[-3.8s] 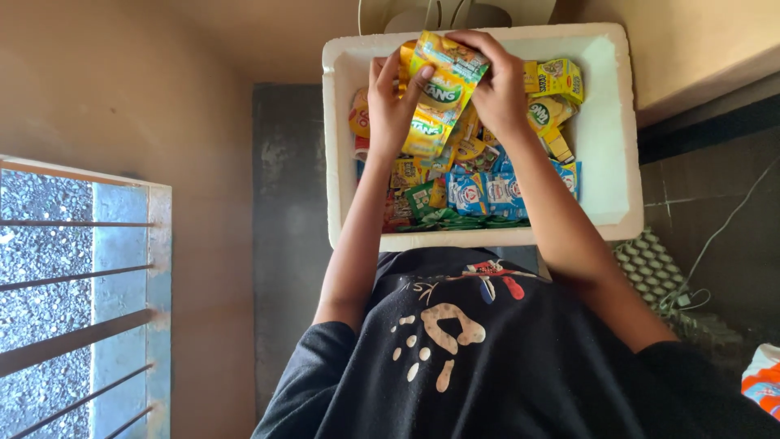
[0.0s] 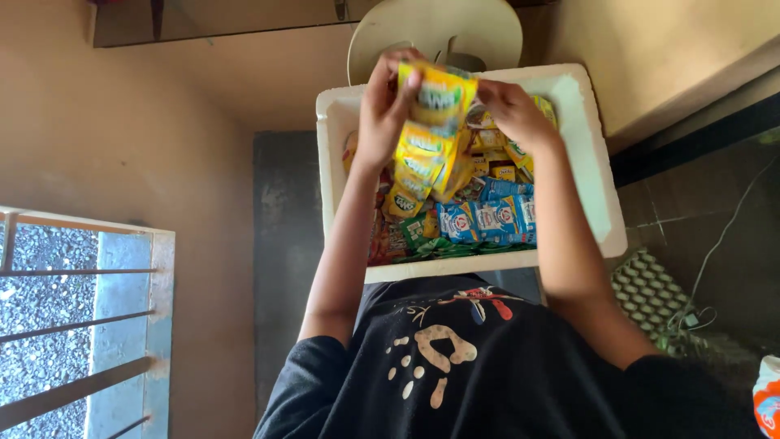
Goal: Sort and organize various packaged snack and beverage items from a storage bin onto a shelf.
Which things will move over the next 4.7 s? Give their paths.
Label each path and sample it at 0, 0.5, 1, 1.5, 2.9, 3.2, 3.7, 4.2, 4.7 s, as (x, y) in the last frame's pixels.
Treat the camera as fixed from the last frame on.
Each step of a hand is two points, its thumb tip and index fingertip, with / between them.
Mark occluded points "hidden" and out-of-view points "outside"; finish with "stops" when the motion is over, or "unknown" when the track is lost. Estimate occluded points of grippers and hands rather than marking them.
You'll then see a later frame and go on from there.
strip of yellow Tang sachets: (429, 122) (418, 128) (408, 141) (393, 159) (412, 146) (420, 150) (417, 160) (408, 168) (479, 135)
right hand: (487, 94)/(467, 90) (428, 184)/(421, 165) (482, 164)/(489, 158) (500, 169)/(524, 152) (477, 196)/(499, 179) (480, 200)/(504, 175) (502, 171)/(512, 156) (495, 152)/(511, 137) (565, 113)/(580, 102)

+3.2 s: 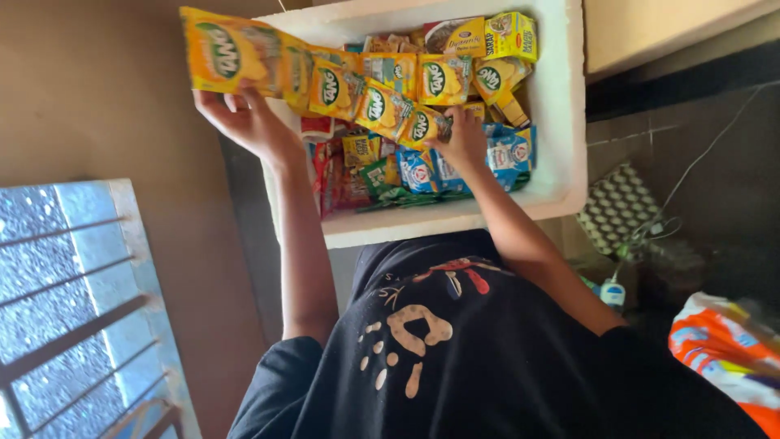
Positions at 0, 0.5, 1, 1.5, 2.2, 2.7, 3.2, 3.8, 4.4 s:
strip of yellow Tang sachets: (347, 95) (343, 108) (334, 119) (412, 74) (377, 67) (377, 67) (390, 67) (377, 72) (371, 78)
left hand: (247, 83)/(204, 74) (244, 121)/(201, 122) (238, 129)/(195, 132) (326, 93)/(299, 89) (320, 89)/(290, 82) (316, 88)/(290, 81) (322, 92)/(283, 78) (284, 106)/(238, 95) (274, 117)/(237, 101)
right hand: (426, 144)/(450, 114) (445, 111)/(457, 92) (437, 89)/(454, 70) (515, 37)/(531, 23) (439, 64)/(432, 39) (433, 66)/(456, 34) (464, 64)/(493, 26) (494, 68)/(518, 44) (453, 98)/(503, 34)

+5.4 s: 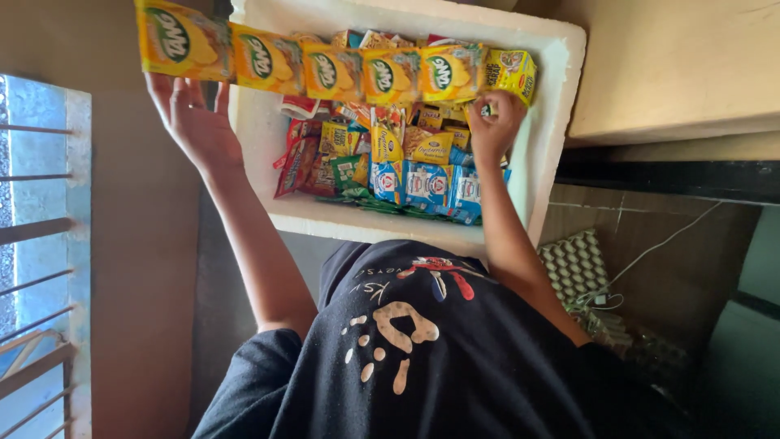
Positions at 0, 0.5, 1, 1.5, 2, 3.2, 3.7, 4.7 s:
strip of yellow Tang sachets: (331, 72) (313, 79) (298, 82) (302, 84) (340, 81) (339, 95) (331, 97) (339, 98)
left hand: (184, 86)/(151, 57) (171, 95)/(139, 66) (168, 103)/(141, 72) (155, 109)/(130, 78) (170, 104)/(149, 73) (196, 106)/(184, 73) (204, 107)/(193, 73) (209, 105)/(199, 62)
right hand: (472, 102)/(480, 101) (435, 96)/(464, 74) (394, 96)/(453, 43) (426, 76)/(457, 44) (502, 85)/(494, 79) (433, 105)/(478, 81) (430, 103)/(451, 82) (471, 101)/(463, 85)

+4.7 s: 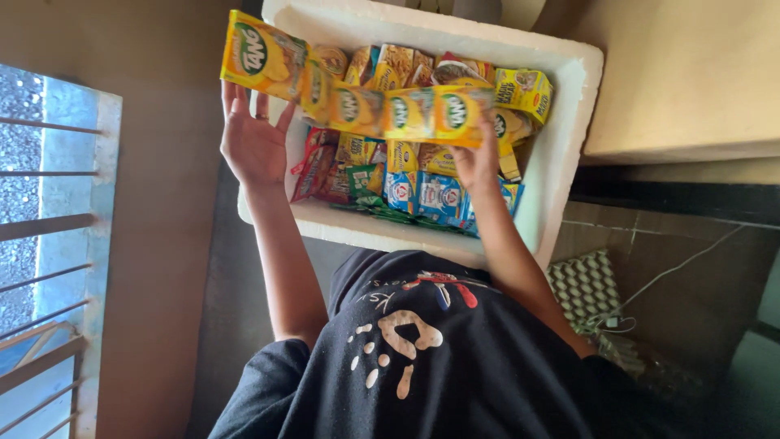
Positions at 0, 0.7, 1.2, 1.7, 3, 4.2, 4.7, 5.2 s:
strip of yellow Tang sachets: (357, 107) (367, 93) (370, 88) (371, 88) (381, 89) (372, 91) (388, 93) (386, 93)
left hand: (235, 107)/(228, 67) (252, 100)/(266, 68) (274, 99)/(280, 64) (284, 101)/(290, 66) (305, 111)/(308, 77) (294, 120)/(300, 89) (277, 117)/(280, 86) (276, 116)/(280, 85)
right hand: (484, 116)/(476, 101) (454, 111)/(460, 83) (398, 127)/(420, 83) (412, 112)/(413, 83) (440, 93)/(415, 58) (413, 122)/(421, 72) (492, 91)/(504, 74) (475, 105)/(489, 84)

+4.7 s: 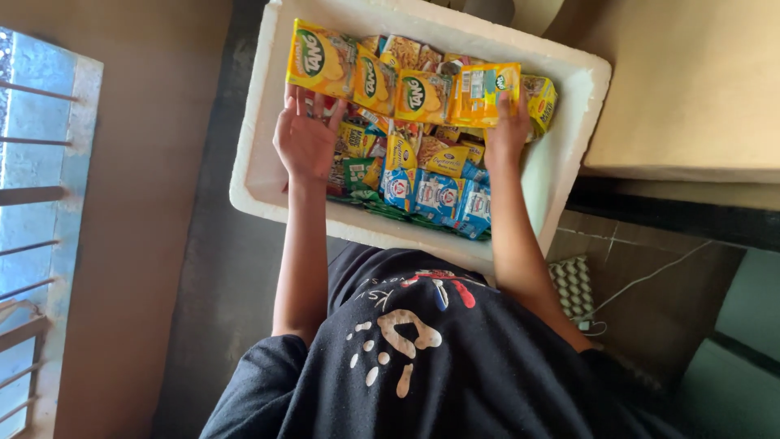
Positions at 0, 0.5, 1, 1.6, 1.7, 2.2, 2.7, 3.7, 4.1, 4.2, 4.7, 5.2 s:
strip of yellow Tang sachets: (402, 89) (401, 90) (398, 89) (436, 76) (448, 79) (443, 88) (437, 102) (446, 128) (449, 107) (448, 101) outside outside
left hand: (289, 105)/(294, 73) (288, 103)/(294, 72) (292, 106)/(296, 76) (396, 86)/(389, 48) (420, 90)/(415, 53) (436, 99)/(429, 72) (404, 109)/(386, 114) (419, 125)/(431, 105) (422, 111)/(438, 102) (427, 108)/(432, 88) outside outside
right hand: (504, 96)/(518, 80) (487, 109)/(504, 89) (477, 125)/(461, 87) (473, 126)/(455, 87) (473, 126)/(460, 86) (475, 131)/(459, 101) (468, 130)/(456, 104) (481, 135)/(479, 103) (472, 118)/(482, 79) (492, 105)/(486, 76) (489, 6)/outside outside

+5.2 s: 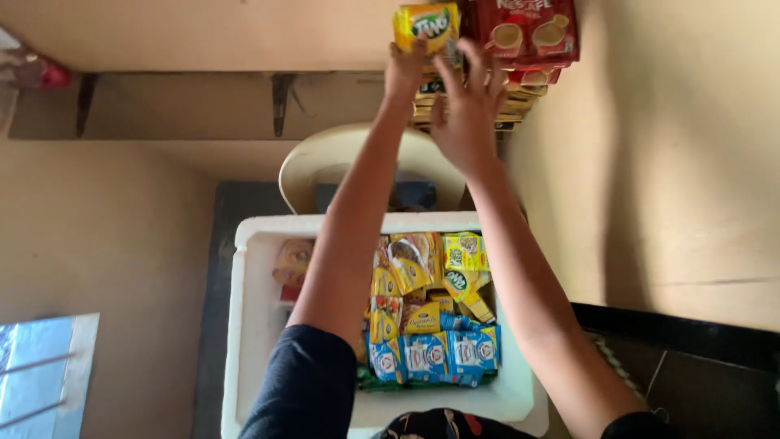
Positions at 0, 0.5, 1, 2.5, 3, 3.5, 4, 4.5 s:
strip of yellow Tang sachets: (427, 32) (433, 27) (418, 47) hidden hidden hidden hidden hidden
yellow Energen sachets: hidden hidden hidden hidden (390, 270) (380, 288) (382, 273) (376, 270)
strip of yellow Magic Sarap sachets: (464, 252) (464, 252) (464, 252) (441, 306) (439, 333) stops
strip of yellow oyster sauce sachets: (413, 261) (413, 261) (413, 261) (413, 261) (357, 259) (306, 291) stops
left hand: (421, 34)/(406, 42) (434, 27)/(411, 42) (403, 49)/(375, 36) (394, 316)/(398, 305) (383, 318)/(386, 310) (326, 295)/(319, 285) (336, 289)/(345, 270) (341, 287)/(368, 290)
right hand: (444, 98)/(444, 54) (469, 46)/(491, 5) (471, 79)/(481, 35) (452, 341)/(442, 304) (401, 266)/(421, 241) (395, 275)/(396, 271) (434, 261)/(437, 258) (407, 283)/(405, 265)

